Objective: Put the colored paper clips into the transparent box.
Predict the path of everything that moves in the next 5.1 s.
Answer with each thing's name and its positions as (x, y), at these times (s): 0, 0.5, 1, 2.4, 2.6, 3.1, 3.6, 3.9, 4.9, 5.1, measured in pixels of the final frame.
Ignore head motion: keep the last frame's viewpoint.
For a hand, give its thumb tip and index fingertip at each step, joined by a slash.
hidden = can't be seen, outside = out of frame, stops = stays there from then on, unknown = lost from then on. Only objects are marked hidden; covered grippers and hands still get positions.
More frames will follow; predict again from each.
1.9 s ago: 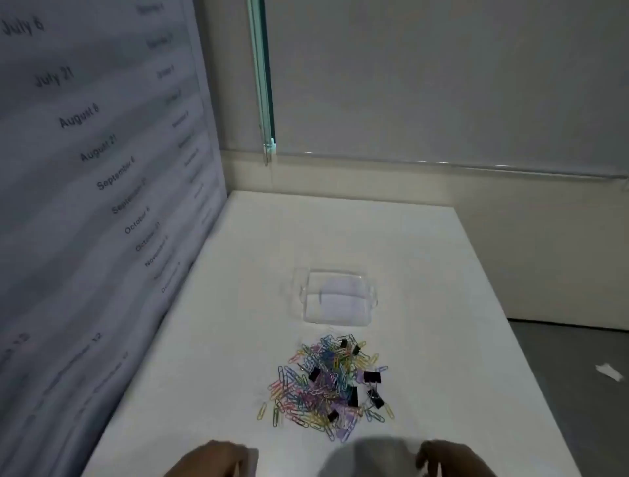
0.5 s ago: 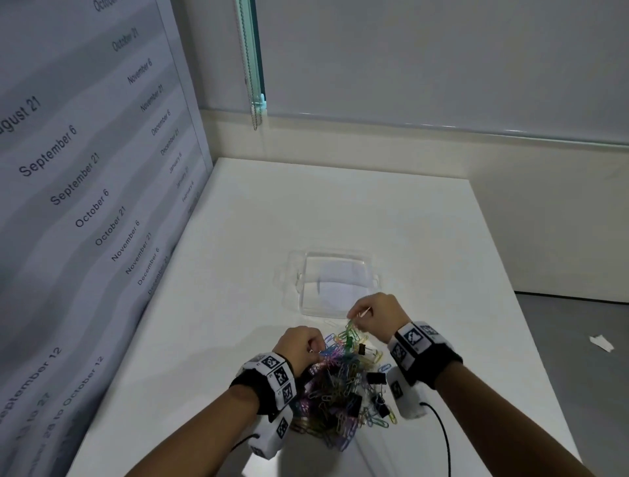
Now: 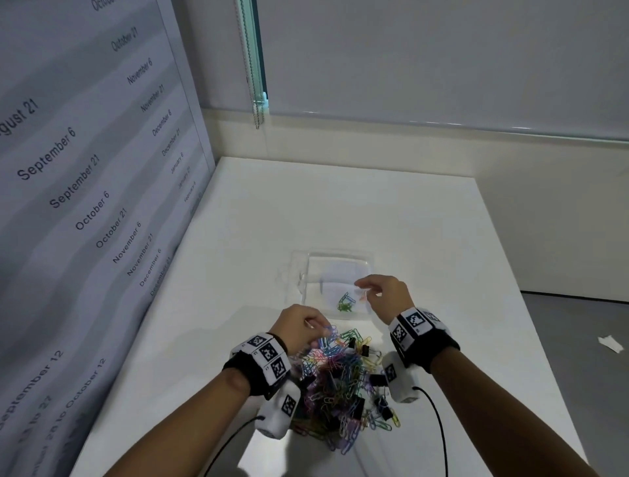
small black binder clip: hidden hidden hidden hidden hidden hidden hidden hidden (302, 332) (281, 331)
left hand: (328, 332)/(329, 329) (317, 283)/(326, 282) (314, 303)/(332, 291) (317, 314)/(318, 310) (325, 290)/(328, 285) (311, 297)/(328, 289) (318, 291)/(329, 288) (325, 318)/(337, 315) (315, 339)/(310, 333) (290, 335)/(286, 333)
right hand: (376, 292)/(357, 286) (351, 345)/(347, 329) (337, 369)/(331, 352) (378, 301)/(361, 300) (362, 334)/(351, 328) (340, 369)/(337, 349) (360, 338)/(351, 342) (364, 321)/(359, 324) (353, 345)/(346, 326) (326, 365)/(324, 322)

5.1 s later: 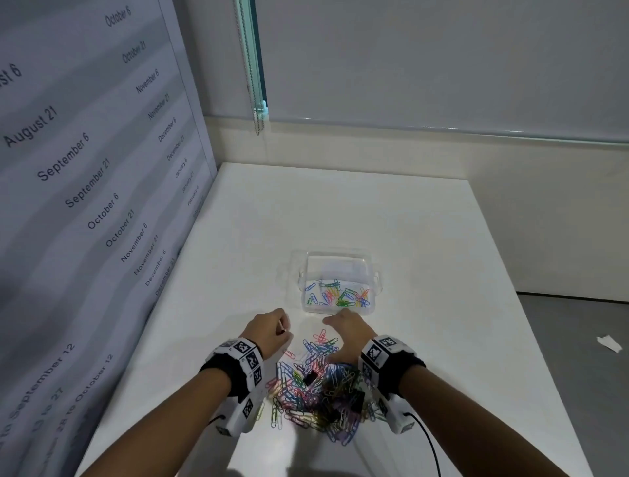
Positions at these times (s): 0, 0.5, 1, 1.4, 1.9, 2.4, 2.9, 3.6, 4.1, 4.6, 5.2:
medium black binder clip: (311, 378) (311, 378) (311, 378) (311, 378) (311, 378) (311, 378) (307, 375) (288, 341) (272, 336) (257, 332) (257, 332)
left hand: (291, 331)/(287, 329) (322, 353)/(315, 334) (323, 355)/(327, 348) (320, 335)/(324, 333) (311, 285)/(328, 284) (310, 301)/(327, 295) (306, 387)/(315, 365) (299, 343)/(291, 337) (275, 342)/(273, 326) (322, 400)/(319, 354) (297, 360)/(312, 368)
right hand: (326, 359)/(324, 319) (338, 352)/(333, 350) (366, 279)/(356, 279) (355, 315)/(344, 316) (346, 373)/(334, 362) (357, 308)/(346, 314) (355, 324)/(343, 317) (344, 368)/(340, 366) (365, 286)/(356, 287) (357, 337)/(345, 327) (341, 377)/(335, 372)

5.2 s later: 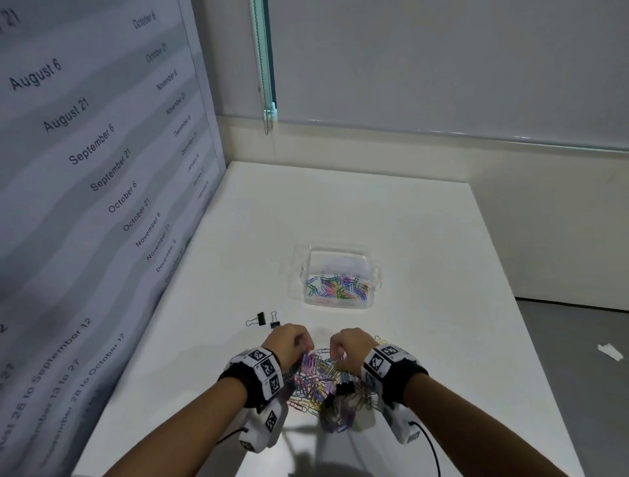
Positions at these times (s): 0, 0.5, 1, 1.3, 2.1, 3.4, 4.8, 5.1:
left hand: (298, 346)/(312, 352) (318, 370)/(319, 350) (312, 339)/(315, 338) (310, 304)/(315, 304) (314, 299)/(326, 300) (286, 346)/(285, 348) (300, 403)/(302, 350) (304, 366)/(305, 360)
right hand: (340, 363)/(334, 358) (329, 377)/(326, 354) (344, 327)/(343, 327) (356, 278)/(347, 277) (354, 319)/(342, 312) (353, 292)/(346, 290) (331, 334)/(321, 340) (349, 301)/(337, 306)

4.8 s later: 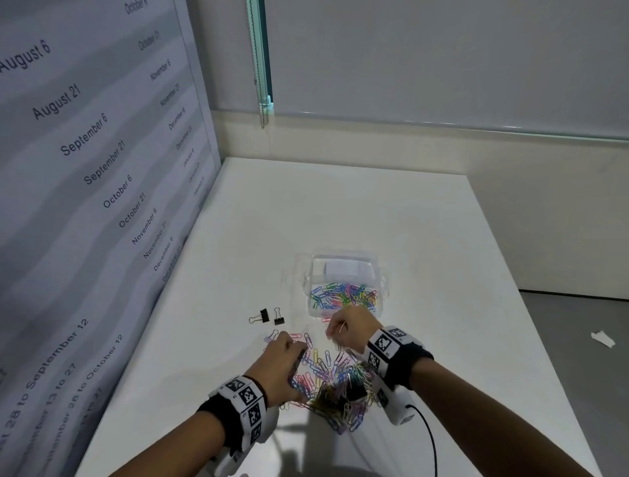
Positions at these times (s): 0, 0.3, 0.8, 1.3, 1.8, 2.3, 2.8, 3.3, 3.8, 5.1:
left hand: (309, 399)/(308, 345) (311, 362)/(312, 356) (321, 298)/(331, 299) (325, 295)/(333, 284) (321, 364)/(317, 326) (315, 352)/(318, 346) (323, 316)/(327, 315) (324, 289)/(334, 281) (322, 327)/(333, 320) (313, 380)/(316, 354)
right hand: (338, 328)/(328, 335) (355, 294)/(343, 299) (363, 297)/(349, 298) (337, 388)/(322, 339) (341, 352)/(333, 354) (361, 291)/(349, 292) (351, 335)/(342, 334) (332, 382)/(323, 361) (355, 332)/(345, 332) (327, 385)/(330, 374)

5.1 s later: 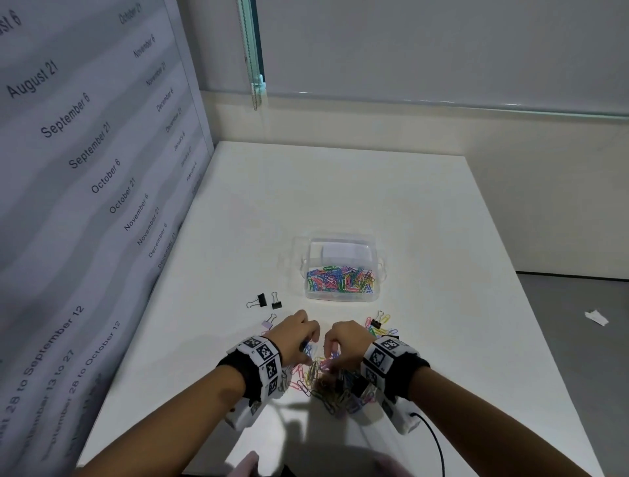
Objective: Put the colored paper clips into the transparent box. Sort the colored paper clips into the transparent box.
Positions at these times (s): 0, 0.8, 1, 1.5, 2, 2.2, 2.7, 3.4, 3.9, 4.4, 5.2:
large black binder clip: (359, 387) (359, 387) (359, 387) (359, 387) (361, 381) (366, 380) (391, 355) hidden hidden hidden hidden
left hand: (311, 362)/(314, 337) (316, 312)/(322, 316) (319, 285)/(329, 287) (320, 280)/(331, 268) (335, 370)/(342, 361) (333, 366)/(341, 357) (336, 368)/(339, 358) (340, 363)/(331, 356) (338, 364)/(336, 356) (332, 362)/(334, 358) (323, 359)/(329, 355)
right hand: (325, 366)/(328, 356) (357, 287)/(346, 288) (362, 272)/(349, 272) (358, 325)/(345, 330) (358, 392)/(355, 375) (366, 390)/(361, 379) (381, 358)/(382, 346) (367, 366)/(357, 367) (370, 363)/(362, 364) (365, 278)/(355, 272) (361, 376)/(361, 382)

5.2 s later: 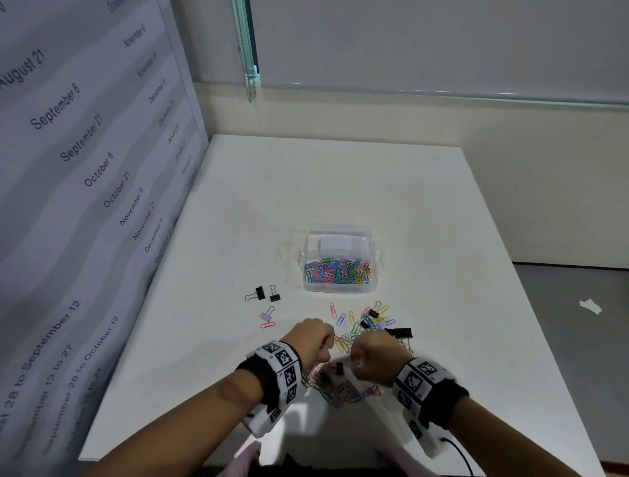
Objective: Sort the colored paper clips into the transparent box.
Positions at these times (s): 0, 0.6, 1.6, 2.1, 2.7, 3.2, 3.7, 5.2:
purple binder clip: (323, 346) (279, 305) stops
left hand: (322, 350)/(328, 346) (280, 309)/(285, 312) (279, 382)/(279, 346) (307, 370)/(309, 331) (316, 351)/(320, 336) (311, 308)/(319, 308) (322, 265)/(329, 261) (305, 349)/(308, 348)
right hand: (359, 365)/(360, 371) (352, 345)/(346, 337) (384, 309)/(381, 313) (401, 307)/(390, 311) (328, 361)/(317, 312) (346, 330)/(337, 332) (351, 261)/(347, 259) (336, 350)/(325, 352)

